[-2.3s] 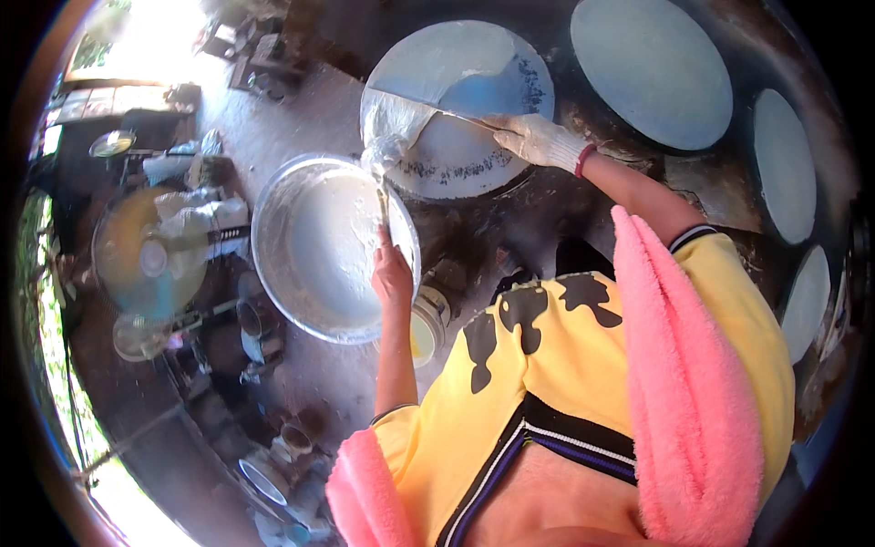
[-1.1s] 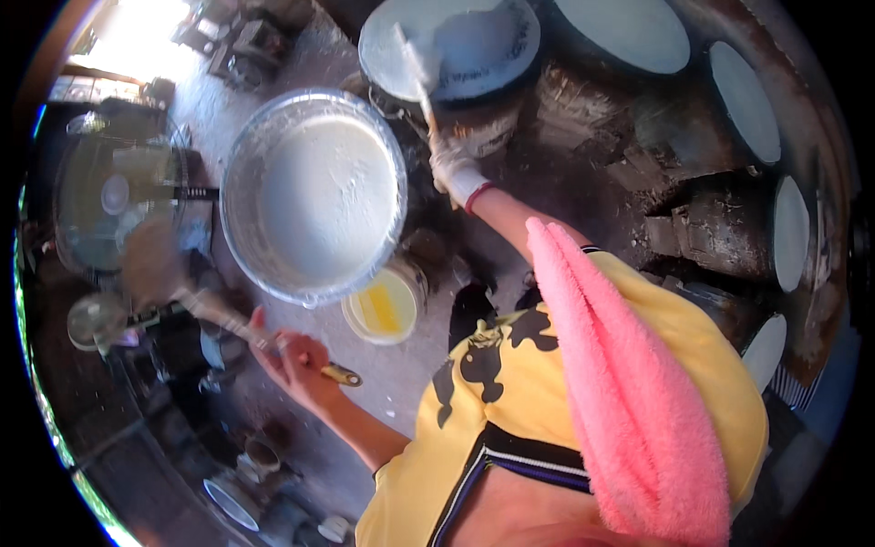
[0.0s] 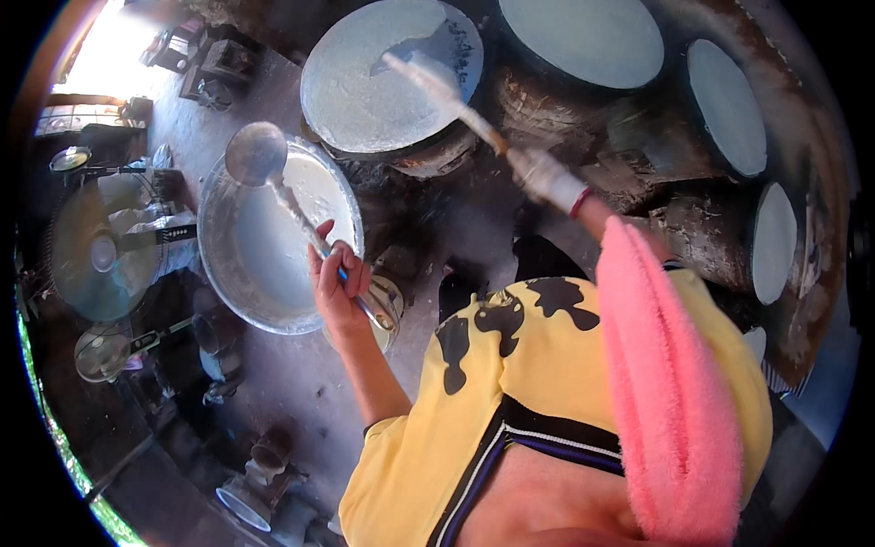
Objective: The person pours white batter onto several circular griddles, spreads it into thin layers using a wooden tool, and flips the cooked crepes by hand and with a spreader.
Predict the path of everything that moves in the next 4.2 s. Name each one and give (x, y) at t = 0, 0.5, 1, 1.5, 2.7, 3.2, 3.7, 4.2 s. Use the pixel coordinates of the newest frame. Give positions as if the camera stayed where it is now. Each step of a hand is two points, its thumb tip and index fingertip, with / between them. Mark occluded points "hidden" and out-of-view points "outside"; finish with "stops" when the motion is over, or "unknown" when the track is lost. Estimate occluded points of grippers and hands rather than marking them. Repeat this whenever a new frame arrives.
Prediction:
metal ladle: (298, 216) (336, 147) (365, 104) (341, 113) (341, 147) (206, 277) (320, 146) (613, 86)
long flat wooden spreader: (462, 112) (483, 82) (451, 32) (478, 72) (431, 112) (436, 132) (503, 99) (592, 106)
left hand: (334, 251)/(327, 223) (368, 185)/(364, 153) (389, 151)/(389, 124) (358, 153)/(368, 127) (350, 162)/(354, 153) (251, 307)/(225, 293) (360, 187)/(343, 157) (616, 141)/(609, 107)
right hand: (499, 158)/(492, 158) (541, 124)/(541, 136) (479, 47)/(481, 46) (500, 118)/(500, 105) (442, 150)/(445, 136) (469, 181)/(469, 172) (512, 165)/(520, 136) (727, 166)/(700, 165)

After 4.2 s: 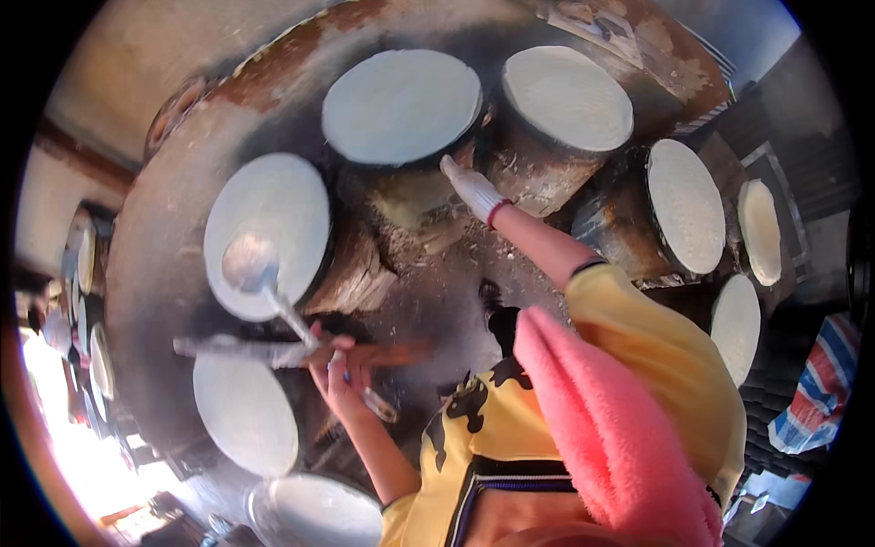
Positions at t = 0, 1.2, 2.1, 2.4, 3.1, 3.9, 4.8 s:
metal ladle: (291, 317) (349, 162) (290, 237) (289, 230) (342, 169) (460, 101) (586, 107)
long flat wooden spreader: (301, 354) (354, 205) (298, 264) (297, 257) (341, 204) (450, 125) (582, 128)
thin round white crepe: (402, 107) (402, 107) (394, 113) (392, 112) (518, 75) (559, 80) (759, 210)
thin round white crepe: (567, 97) (567, 97) (567, 97) (567, 97) (567, 97) (563, 83) (764, 207)
left hand: (337, 347)/(313, 322) (362, 206)/(358, 186) (315, 261)/(305, 243) (317, 251)/(306, 236) (362, 203)/(353, 184) (468, 133)/(461, 118) (595, 132)/(581, 121)
right hand: (443, 151)/(437, 178) (484, 92)/(488, 99) (445, 61)/(470, 54) (445, 64)/(453, 60) (589, 59)/(597, 56) (604, 88)/(604, 91) (775, 186)/(776, 185)

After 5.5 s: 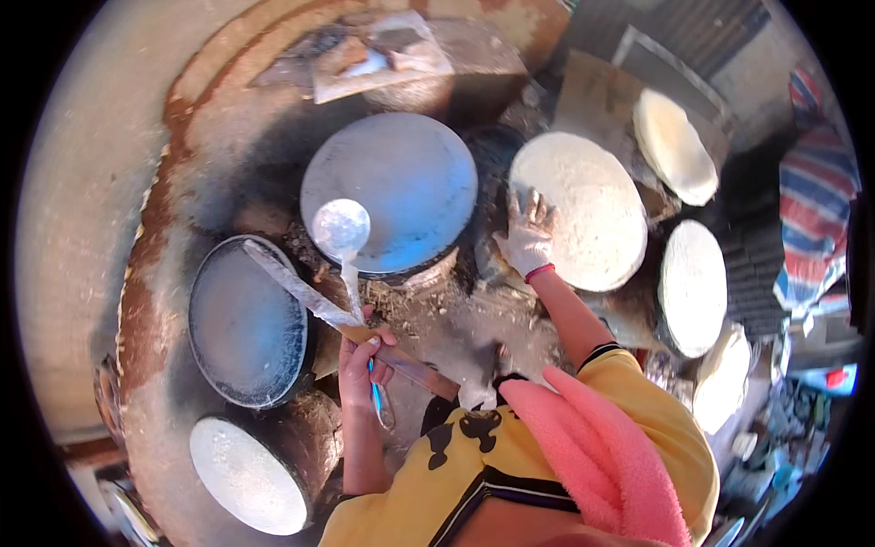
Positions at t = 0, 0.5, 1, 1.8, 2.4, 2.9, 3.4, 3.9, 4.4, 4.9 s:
metal ladle: (354, 298) (284, 320) (242, 334) (214, 449) (254, 486) (227, 479) (246, 473) (241, 380) (256, 313) (240, 351)
long flat wooden spreader: (344, 323) (284, 346) (258, 368) (238, 470) (280, 503) (249, 502) (273, 496) (259, 414) (267, 346) (271, 387)
brown wiping rag: (339, 55) (339, 55) (329, 62) (333, 282) (190, 320) (291, 303) (243, 228) (356, 261) (454, 217) (371, 84)
left hand: (374, 337)/(365, 304) (310, 360)/(298, 326) (277, 362)/(261, 347) (242, 468)/(224, 443) (282, 497)/(272, 485) (256, 503)/(242, 481) (278, 493)/(266, 479) (269, 413)/(258, 393) (282, 344)/(271, 326) (284, 376)/(268, 356)
right hand: (501, 229)/(518, 189) (584, 279)/(589, 245) (343, 64)/(325, 46) (312, 271)/(312, 258) (195, 325)/(200, 314) (290, 308)/(277, 301) (236, 246)/(247, 237) (355, 273)/(352, 264) (458, 207)/(467, 193) (369, 72)/(360, 82)

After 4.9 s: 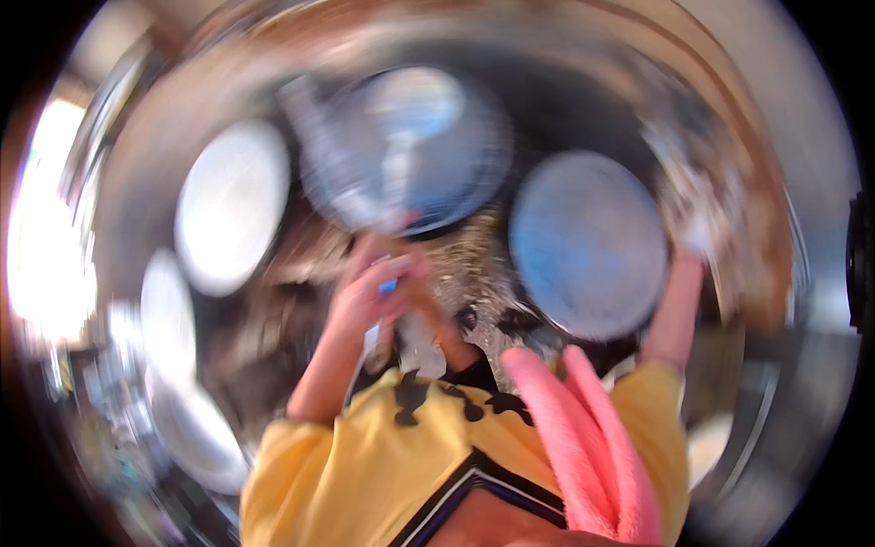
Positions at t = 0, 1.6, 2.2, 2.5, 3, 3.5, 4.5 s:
metal ladle: (396, 185) (200, 436) (206, 437) (208, 457) (195, 461) stops
long flat wooden spreader: (376, 239) (197, 430) (196, 428) (197, 447) (176, 448) (182, 452) (185, 454)
left hand: (403, 257)/(404, 216) outside outside outside (174, 522)/(181, 523) outside outside
right hand: (694, 186)/(681, 178) (211, 448)/(206, 430) (212, 449)/(213, 434) (215, 465)/(212, 453) (199, 465)/(195, 455) (207, 475)/(203, 460) (209, 473)/(207, 459)

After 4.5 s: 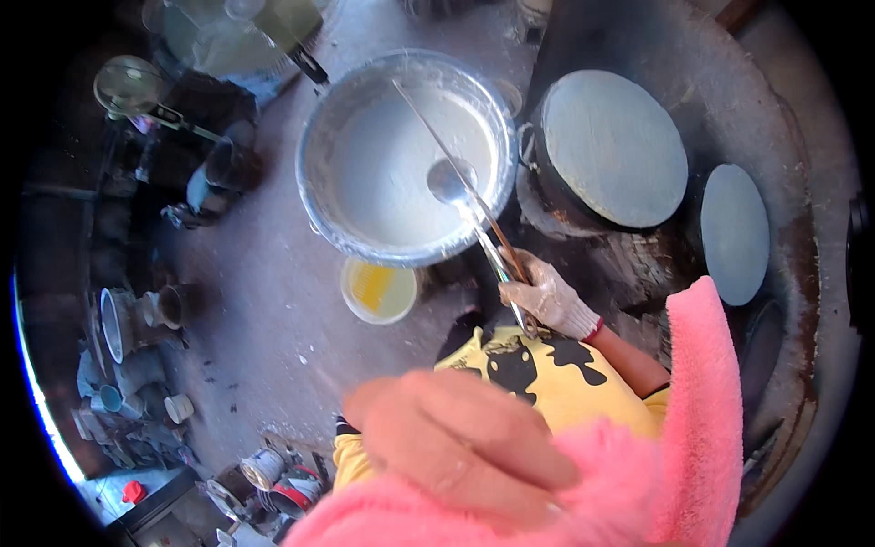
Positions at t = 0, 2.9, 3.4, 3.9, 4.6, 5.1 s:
metal ladle: (481, 235) (442, 224) (389, 215) (455, 201) (225, 59) (341, 149)
long flat wooden spreader: (472, 194) (418, 207) (478, 212) (496, 203) outside (430, 99)
left hand: outside/(513, 540) (447, 249)/(468, 243) (397, 230)/(398, 229) (477, 204)/(468, 209) (212, 34)/(247, 31) (341, 151)/(355, 156)
right hand: (501, 280)/(497, 252) (472, 276)/(465, 242) (501, 258)/(499, 265) (515, 230)/(508, 207) (511, 73)/(484, 16) (486, 156)/(475, 117)

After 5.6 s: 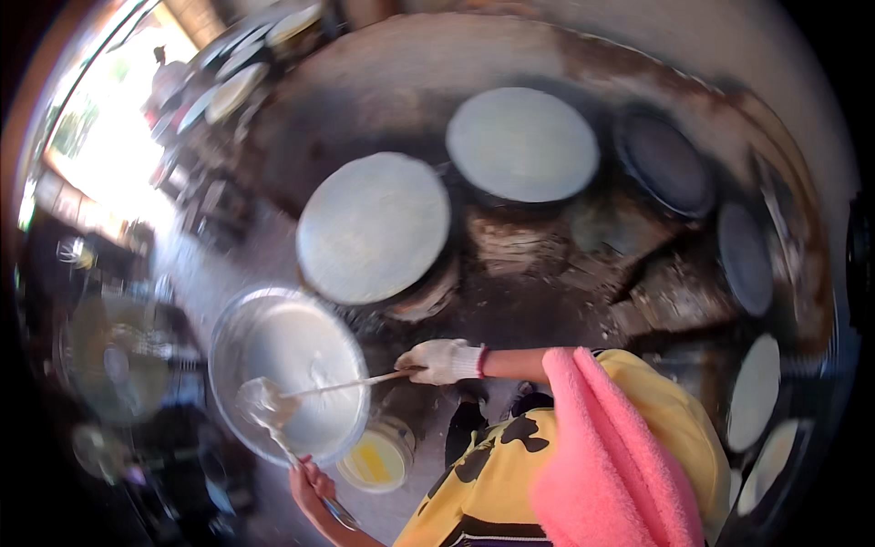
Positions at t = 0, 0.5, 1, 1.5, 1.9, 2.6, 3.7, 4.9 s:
metal ladle: (287, 449) (634, 169) (690, 171) (682, 150) (636, 120) (654, 129) (627, 140) (567, 131)
long flat wooden spreader: (355, 383) (665, 232) (710, 207) (710, 214) (697, 181) (686, 166) (678, 161) (634, 174)
left hand: (294, 459)/(306, 454) (624, 171)/(636, 185) (672, 183)/(686, 169) (670, 161)/(680, 147) (630, 138)/(633, 123) (655, 140)/(652, 128) (619, 167)/(625, 145) (571, 162)/(571, 149)
right hand: (415, 375)/(403, 365) (659, 285)/(654, 279) (704, 224)/(707, 226) (696, 239)/(706, 238) (690, 201)/(696, 197) (689, 193)/(690, 185) (689, 192)/(684, 184) (626, 190)/(611, 197)

